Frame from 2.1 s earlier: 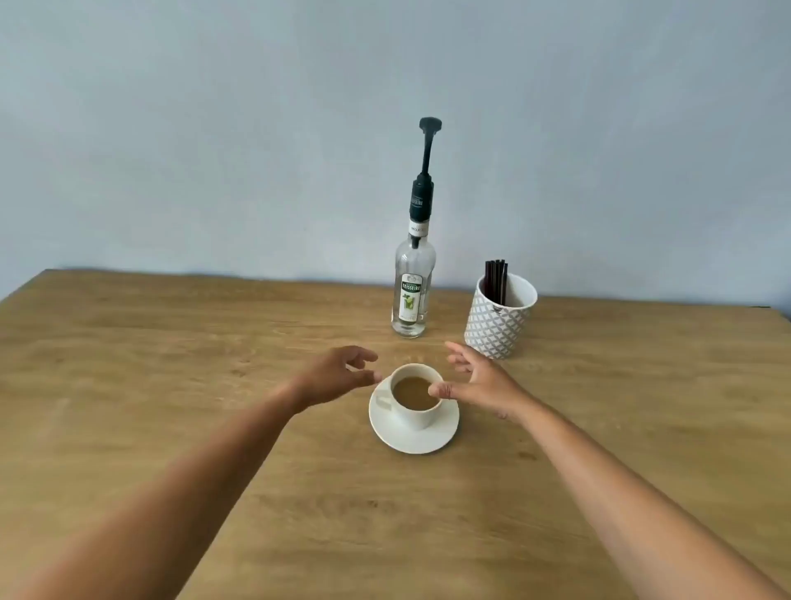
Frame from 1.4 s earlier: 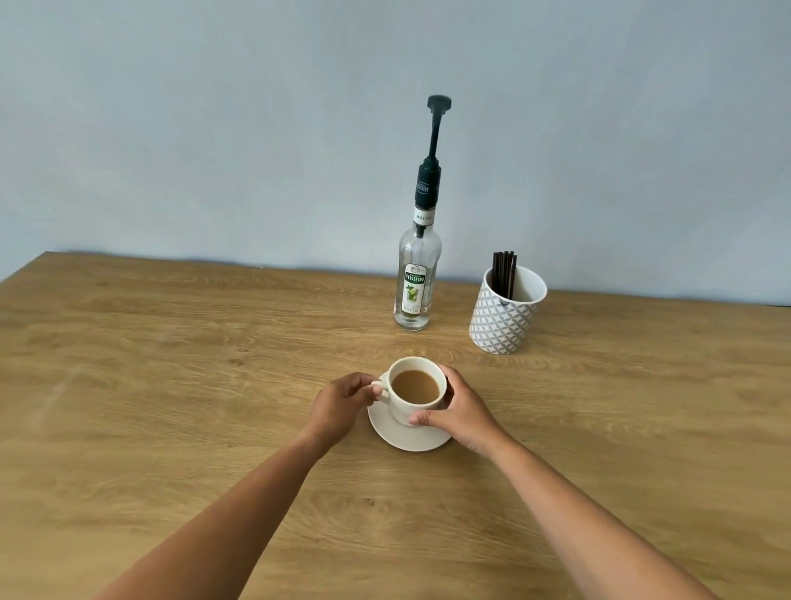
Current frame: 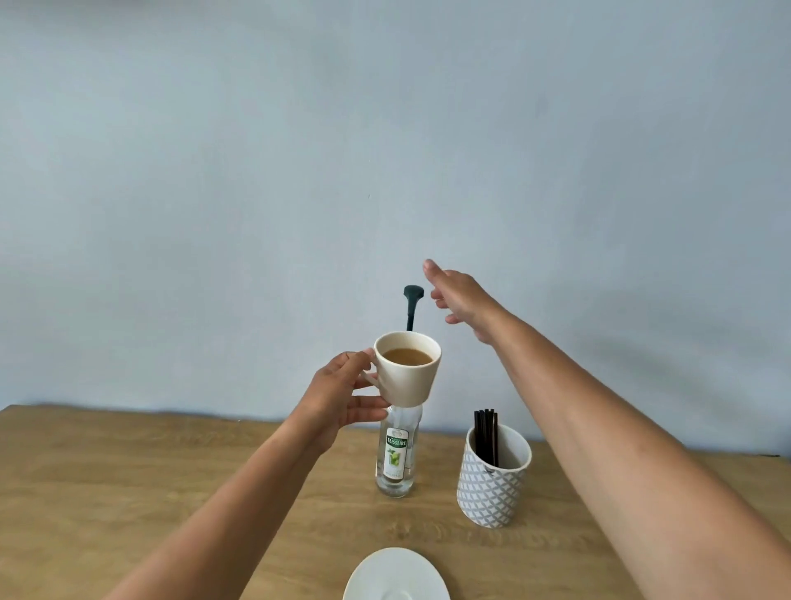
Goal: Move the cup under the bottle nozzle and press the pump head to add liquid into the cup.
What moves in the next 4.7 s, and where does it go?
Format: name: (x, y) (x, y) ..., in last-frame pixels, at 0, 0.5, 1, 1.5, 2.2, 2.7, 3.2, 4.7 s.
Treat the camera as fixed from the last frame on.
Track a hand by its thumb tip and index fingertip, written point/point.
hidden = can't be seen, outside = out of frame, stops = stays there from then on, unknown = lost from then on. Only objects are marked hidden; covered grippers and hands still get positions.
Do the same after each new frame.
white coffee cup: (407, 367) (405, 352) (407, 346) (406, 347) (398, 351) stops
left hand: (374, 352)/(374, 370) (370, 331)/(374, 352) (371, 325)/(376, 347) (372, 327)/(376, 349) (364, 332)/(369, 352) stops
right hand: (427, 262)/(428, 288) (367, 268)/(395, 289) (376, 287)/(385, 303) (378, 288)/(388, 305) (380, 295)/(385, 312) (372, 290)/(384, 308) (378, 295)/(384, 313) (373, 288)/(385, 307)

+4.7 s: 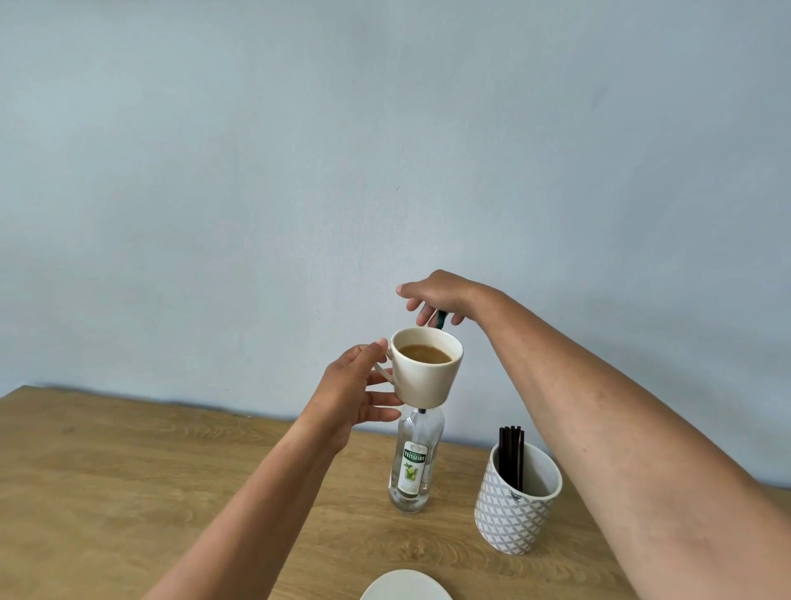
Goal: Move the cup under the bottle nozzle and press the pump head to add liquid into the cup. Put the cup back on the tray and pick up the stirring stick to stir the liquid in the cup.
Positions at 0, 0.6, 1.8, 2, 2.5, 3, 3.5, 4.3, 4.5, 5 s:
white coffee cup: (425, 366) (425, 368) (426, 480) (424, 526) outside outside outside stops
left hand: (385, 342)/(391, 363) (386, 343)/(392, 365) (389, 468)/(390, 481) (384, 516)/(385, 530) (366, 599)/outside outside outside outside stops
right hand: (399, 291)/(410, 312) (402, 300)/(408, 324) (467, 455)/(444, 463) (464, 507)/(443, 517) (449, 594)/(430, 585) outside/(428, 599) outside (518, 457)/(519, 450) (512, 457)/(514, 459) (507, 459)/(513, 469)

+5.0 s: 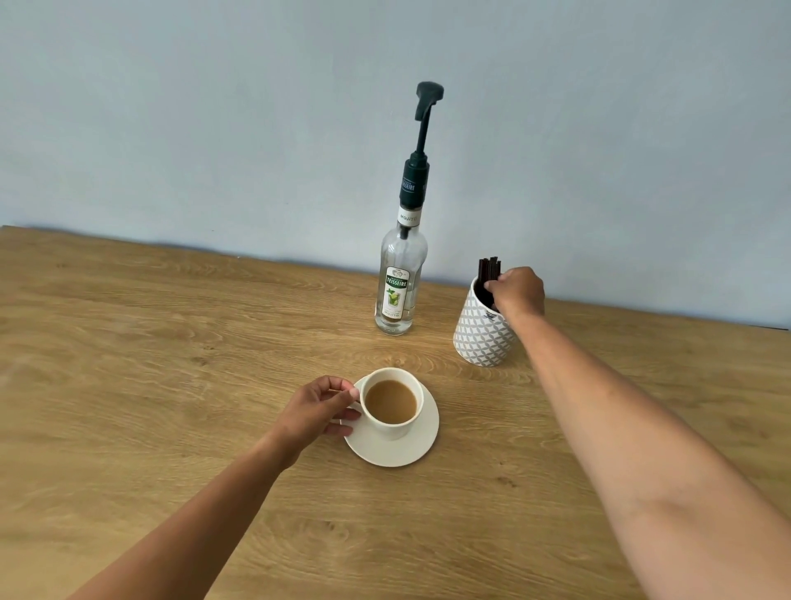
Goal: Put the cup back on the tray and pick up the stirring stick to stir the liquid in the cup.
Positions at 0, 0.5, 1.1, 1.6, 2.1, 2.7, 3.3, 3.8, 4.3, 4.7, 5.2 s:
dark brown stirring stick: hidden (503, 283) (508, 280) (417, 390) (406, 392) (400, 389) (396, 394) (406, 405) (414, 403) (410, 393) (405, 399)
right hand: (488, 286)/(493, 294) (498, 280)/(503, 291) (540, 258)/(538, 265) (421, 385)/(424, 377) (410, 386)/(404, 381) (402, 382)/(399, 382) (396, 386)/(394, 389) (406, 392)/(405, 396) (416, 388)/(414, 394) (413, 386)/(409, 387) (407, 391)/(404, 392)

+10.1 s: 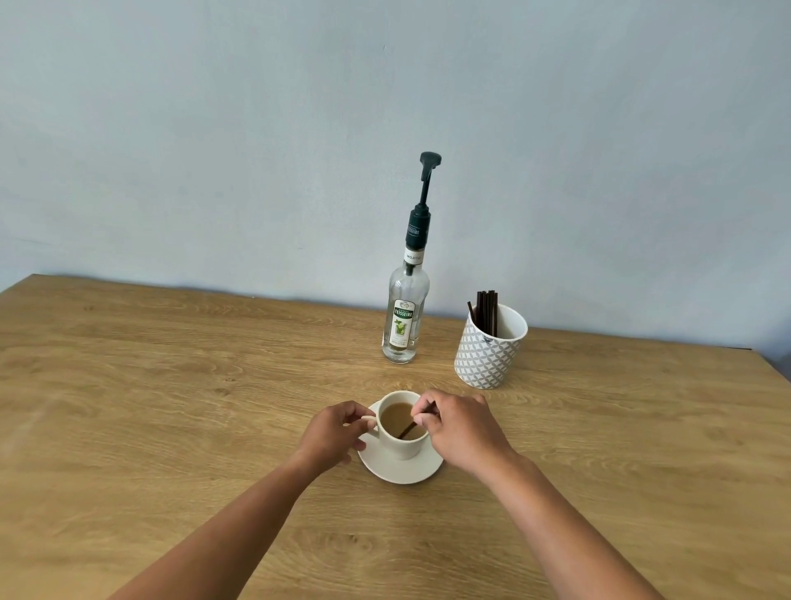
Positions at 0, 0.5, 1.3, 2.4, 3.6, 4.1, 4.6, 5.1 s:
dark brown stirring stick: (415, 423) (417, 423) (412, 420) (411, 419) (413, 413) (417, 413) (421, 412) (424, 410)

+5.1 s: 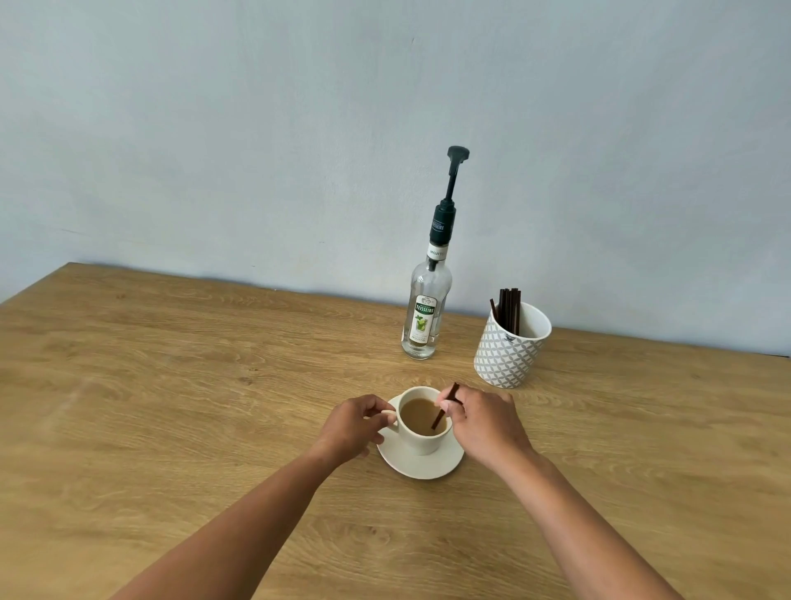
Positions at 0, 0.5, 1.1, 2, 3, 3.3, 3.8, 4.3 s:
left hand: (392, 416)/(392, 416) (392, 416)/(392, 415) (393, 415)/(394, 415) (393, 417)/(394, 415) (359, 431)/(354, 405) (359, 432)/(355, 406) stops
right hand: (445, 395)/(434, 401) (443, 395)/(431, 400) (438, 396)/(427, 397) (440, 399)/(429, 400) (451, 398)/(441, 399) (438, 397)/(427, 397) (454, 408)/(441, 405) (462, 416)/(450, 408)

